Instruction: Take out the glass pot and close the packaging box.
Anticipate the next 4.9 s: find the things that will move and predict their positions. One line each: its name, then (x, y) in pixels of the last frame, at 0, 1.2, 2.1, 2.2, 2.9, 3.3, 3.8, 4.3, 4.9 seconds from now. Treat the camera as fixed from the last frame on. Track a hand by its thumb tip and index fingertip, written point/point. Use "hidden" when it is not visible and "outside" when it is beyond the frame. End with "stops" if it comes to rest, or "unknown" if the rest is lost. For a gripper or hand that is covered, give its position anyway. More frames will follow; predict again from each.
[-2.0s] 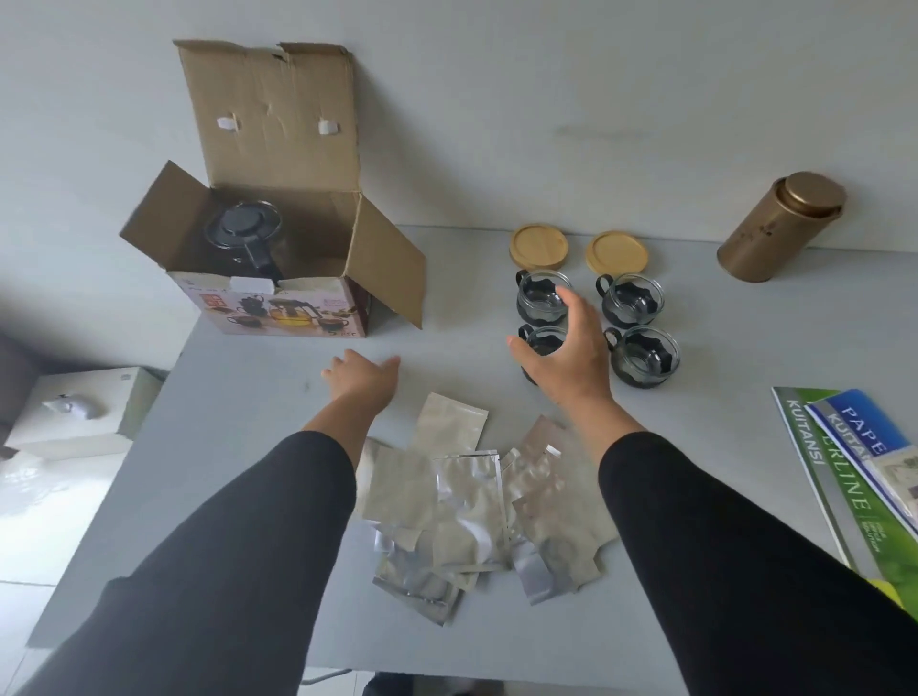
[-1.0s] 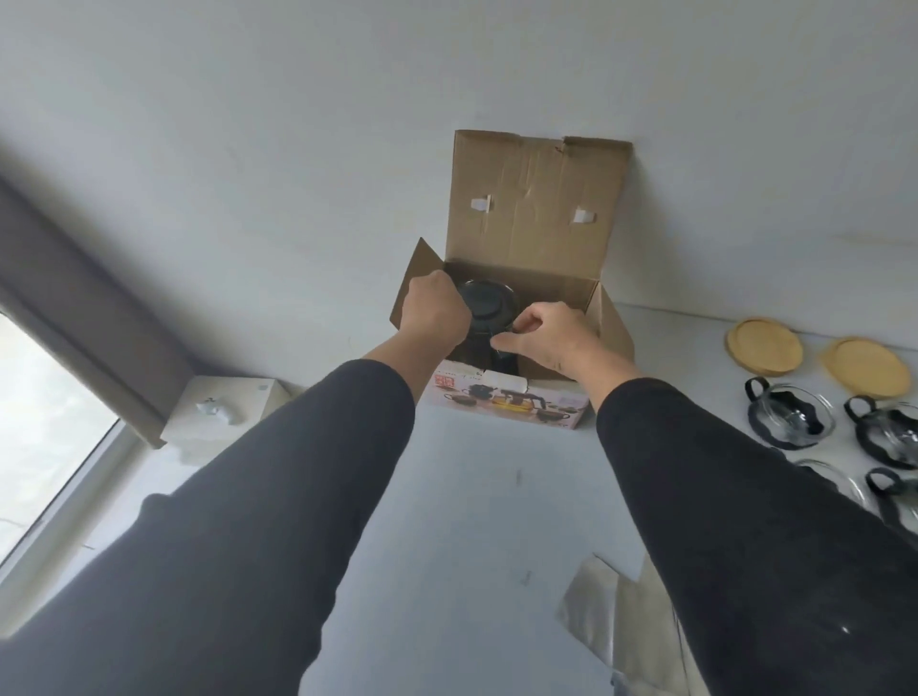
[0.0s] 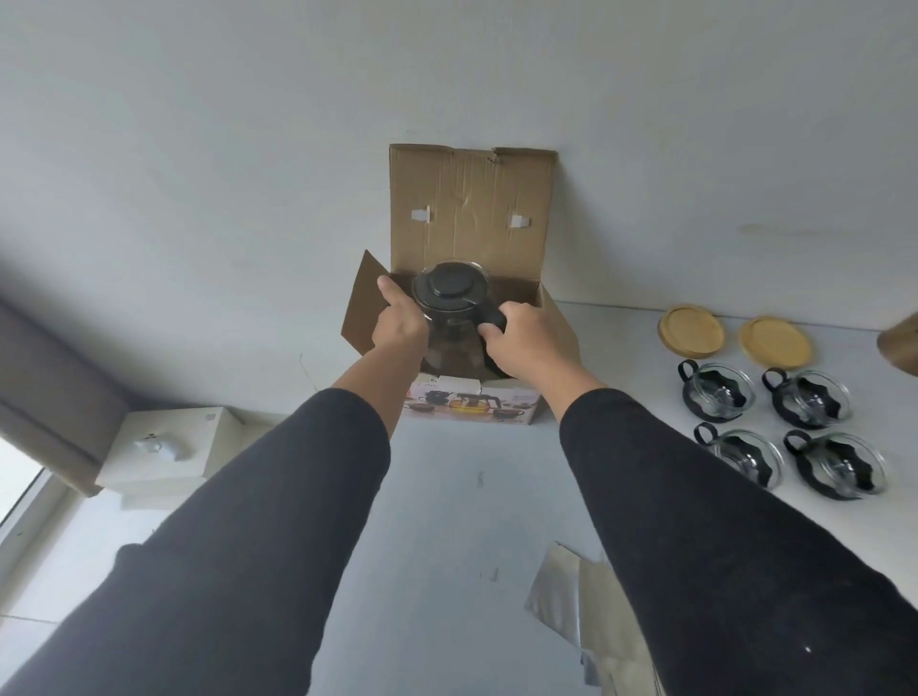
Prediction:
glass teapot with black lid and handle: (453, 311) (664, 349) (653, 361) stops
red cardboard packaging box: (466, 359) (466, 359) (466, 359) (466, 359) (472, 360) (452, 356) (436, 351) (441, 345) (457, 345)
left hand: (385, 284)/(399, 319) (586, 495)/(529, 452) (574, 498)/(525, 445) (575, 497)/(525, 444) (402, 356)/(363, 384) (350, 352)/(345, 320) (335, 356)/(345, 305) (366, 339)/(381, 322) (367, 206)/(377, 231)
right hand: (488, 319)/(497, 319) (704, 377)/(708, 378) (692, 387)/(697, 385) (688, 387)/(697, 385) (565, 356)/(561, 402) (531, 370)/(527, 403) (519, 364)/(542, 362) (506, 353)/(494, 345) (533, 223)/(533, 238)

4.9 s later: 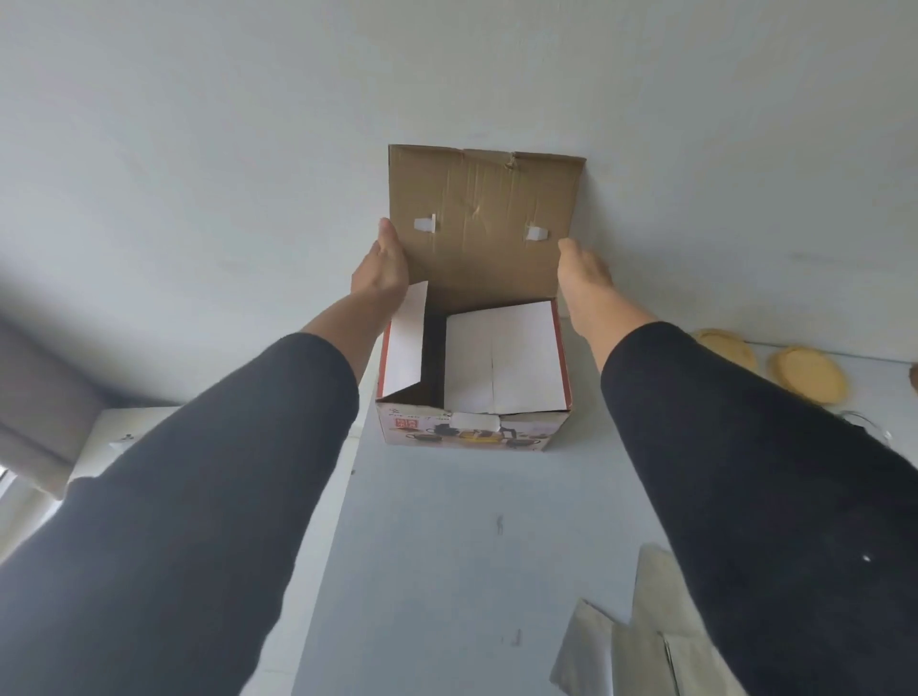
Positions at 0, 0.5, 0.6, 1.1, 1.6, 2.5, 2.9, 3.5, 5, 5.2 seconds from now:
red cardboard packaging box: (473, 373) (474, 377) (474, 371) (473, 372) (475, 369) (477, 354) (478, 354) (474, 353) (468, 334) (458, 323)
left hand: (381, 218)/(388, 243) (386, 267)/(403, 280) (395, 313)/(401, 310) (399, 385)/(406, 374) (389, 390)/(393, 374) (390, 377)/(403, 366) (396, 373)/(407, 365) (402, 385)/(410, 369) (400, 359)/(389, 315) (417, 343)/(394, 299)
right hand: (568, 245)/(563, 258) (607, 273)/(570, 304) (576, 322)/(567, 338) (567, 405)/(562, 378) (562, 406)/(558, 388) (558, 391)/(554, 377) (556, 389)/(557, 373) (495, 414)/(500, 384) (518, 372)/(536, 325) (550, 365)/(572, 319)

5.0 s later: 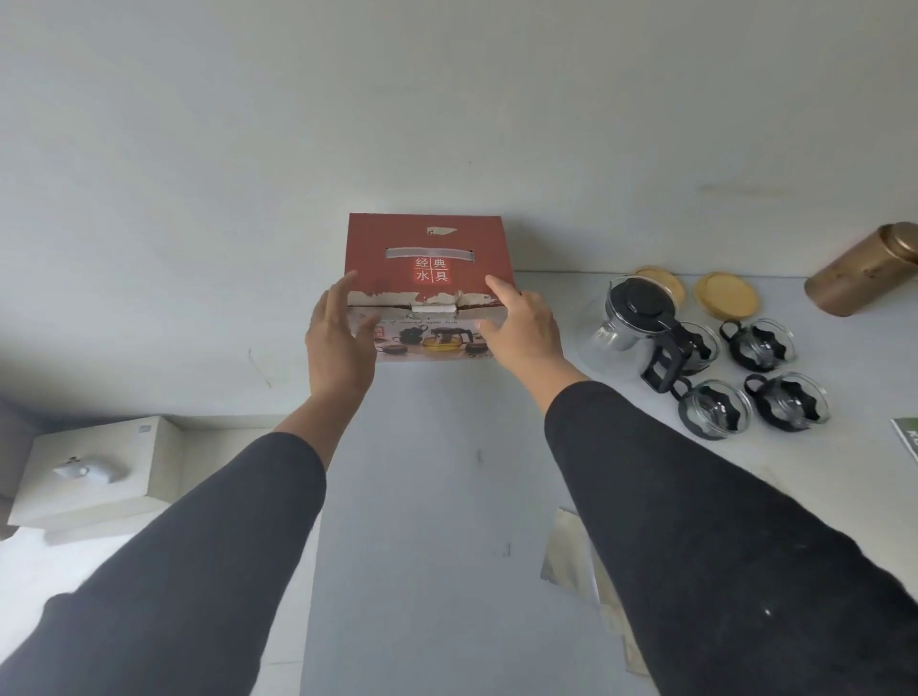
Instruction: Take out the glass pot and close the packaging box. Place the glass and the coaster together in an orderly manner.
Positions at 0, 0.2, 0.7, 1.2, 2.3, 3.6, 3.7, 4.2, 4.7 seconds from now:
glass cup with black handle: (760, 344) (760, 344) (760, 344) (760, 344) hidden (776, 339) (773, 339) (824, 340) (847, 360)
left hand: (369, 313)/(352, 273) (383, 293)/(356, 253) (571, 251)/(560, 215) (469, 288)/(415, 284) (700, 203)/(658, 173) (816, 401)/(743, 330) (820, 404)/(740, 335) (852, 420)/(755, 344) (819, 452)/(748, 368)
right hand: (481, 313)/(492, 269) (510, 301)/(525, 258) (703, 266)/(703, 226) (580, 317)/(558, 302) (751, 256)/(738, 247) (765, 359)/(759, 310) (761, 359)/(757, 310) (806, 356)/(811, 317) (824, 375)/(828, 337)

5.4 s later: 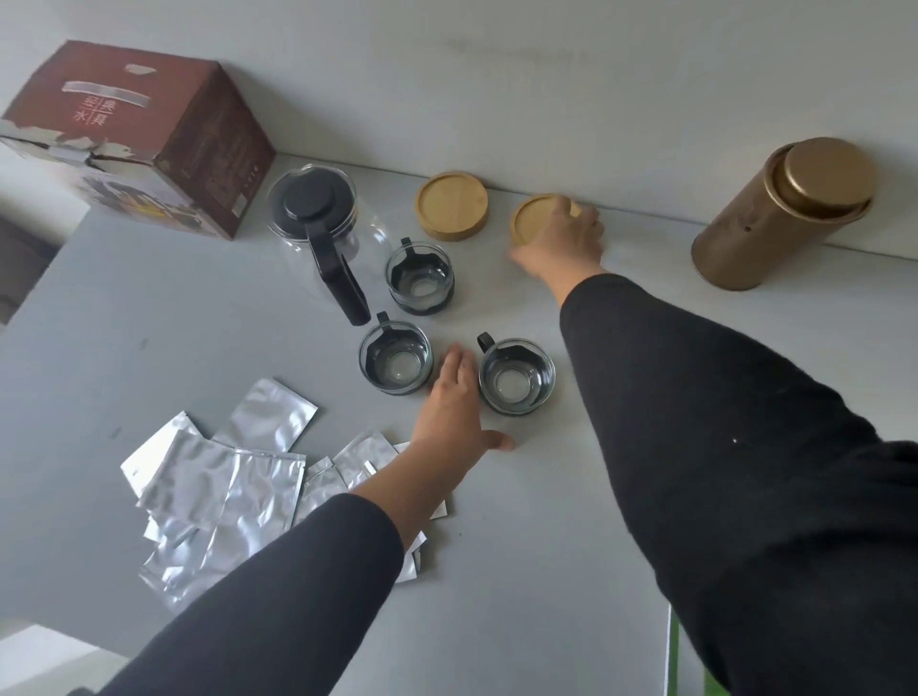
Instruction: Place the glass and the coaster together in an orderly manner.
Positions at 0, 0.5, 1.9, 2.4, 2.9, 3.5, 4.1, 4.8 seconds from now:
glass cup with black handle: hidden hidden (617, 343) (617, 343) (613, 344) (564, 226) (544, 214) (546, 217)
round wooden coaster: (545, 222) (544, 218) (522, 295) stops
right hand: (517, 252)/(561, 204) (515, 243)/(568, 198) (493, 318)/(545, 264) (576, 321)/(612, 279) (584, 353)/(653, 310) (540, 246)/(592, 204) (524, 237)/(565, 180) (523, 344)/(586, 301)

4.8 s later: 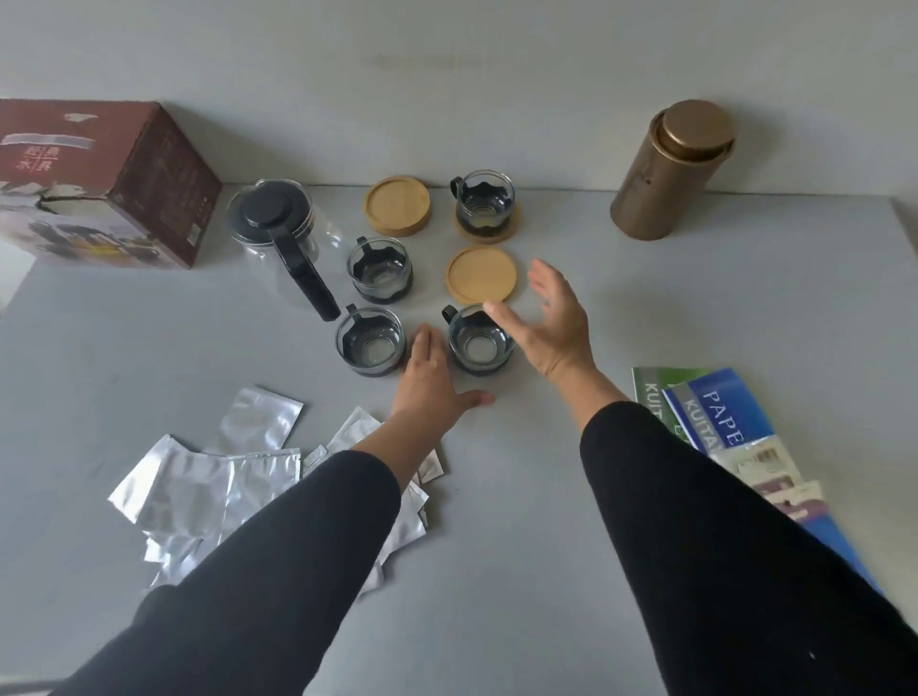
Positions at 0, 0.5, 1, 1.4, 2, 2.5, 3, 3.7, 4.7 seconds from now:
glass cup with black handle: (480, 339) (482, 339) (492, 277) (480, 259) (479, 262) (461, 265) stops
round wooden coaster: (397, 204) (397, 204) (397, 204) (397, 204) (397, 204) (397, 204) (397, 204) (391, 201) (425, 244)
left hand: (495, 389)/(430, 322) (493, 402)/(425, 327) (491, 401)/(425, 324) (491, 399)/(427, 322) (492, 399)/(425, 324) (417, 376)/(401, 355) (274, 330)/(276, 363) (318, 335)/(252, 301) (318, 353)/(290, 323)
right hand: (484, 304)/(532, 262) (452, 364)/(501, 310) (461, 303)/(506, 259) (452, 286)/(491, 242) (452, 287)/(502, 225) (409, 240)/(456, 191) (356, 239)/(393, 199) (366, 217)/(406, 177) (391, 269)/(460, 224)

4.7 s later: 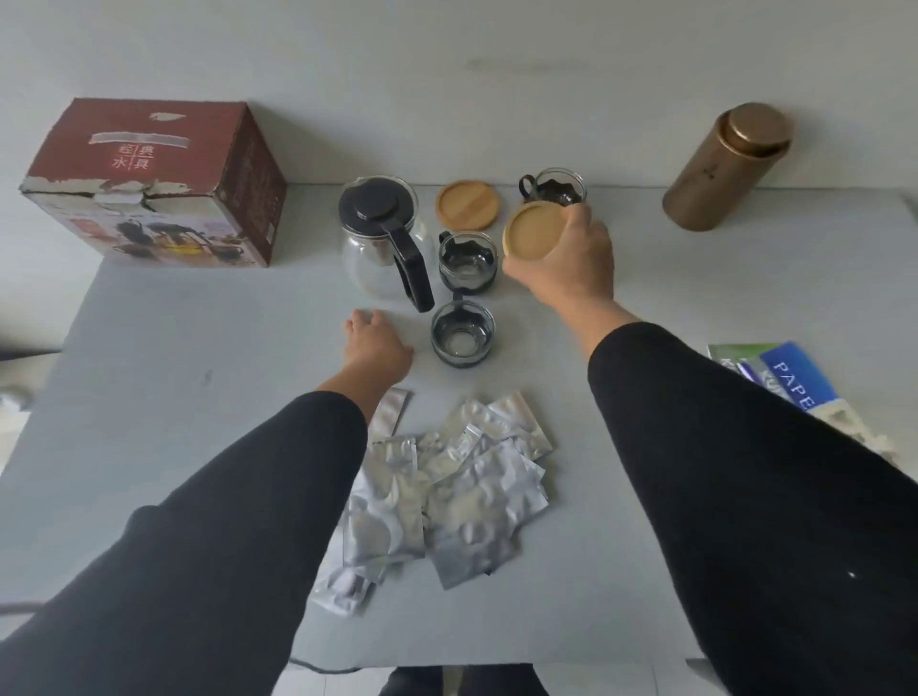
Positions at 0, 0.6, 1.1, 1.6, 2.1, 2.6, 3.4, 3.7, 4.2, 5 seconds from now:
glass cup with black handle: (468, 261) (468, 261) (468, 261) (468, 261) (465, 258) (468, 182) (467, 186) stops
round wooden coaster: (536, 234) (541, 333) (541, 329) (536, 332) (536, 332) (536, 332) (536, 332) (536, 332) (540, 330) (504, 248)
left hand: (409, 345)/(375, 318) (417, 362)/(378, 315) (418, 364)/(378, 305) (426, 364)/(358, 307) stops
right hand: (504, 258)/(563, 215) (508, 353)/(566, 316) (512, 353)/(564, 312) (488, 273)/(516, 236) (442, 272)/(482, 231) (447, 197)/(488, 164) (451, 192)/(494, 139) (508, 244)/(534, 201) (514, 349)/(558, 306) (487, 284)/(524, 237)

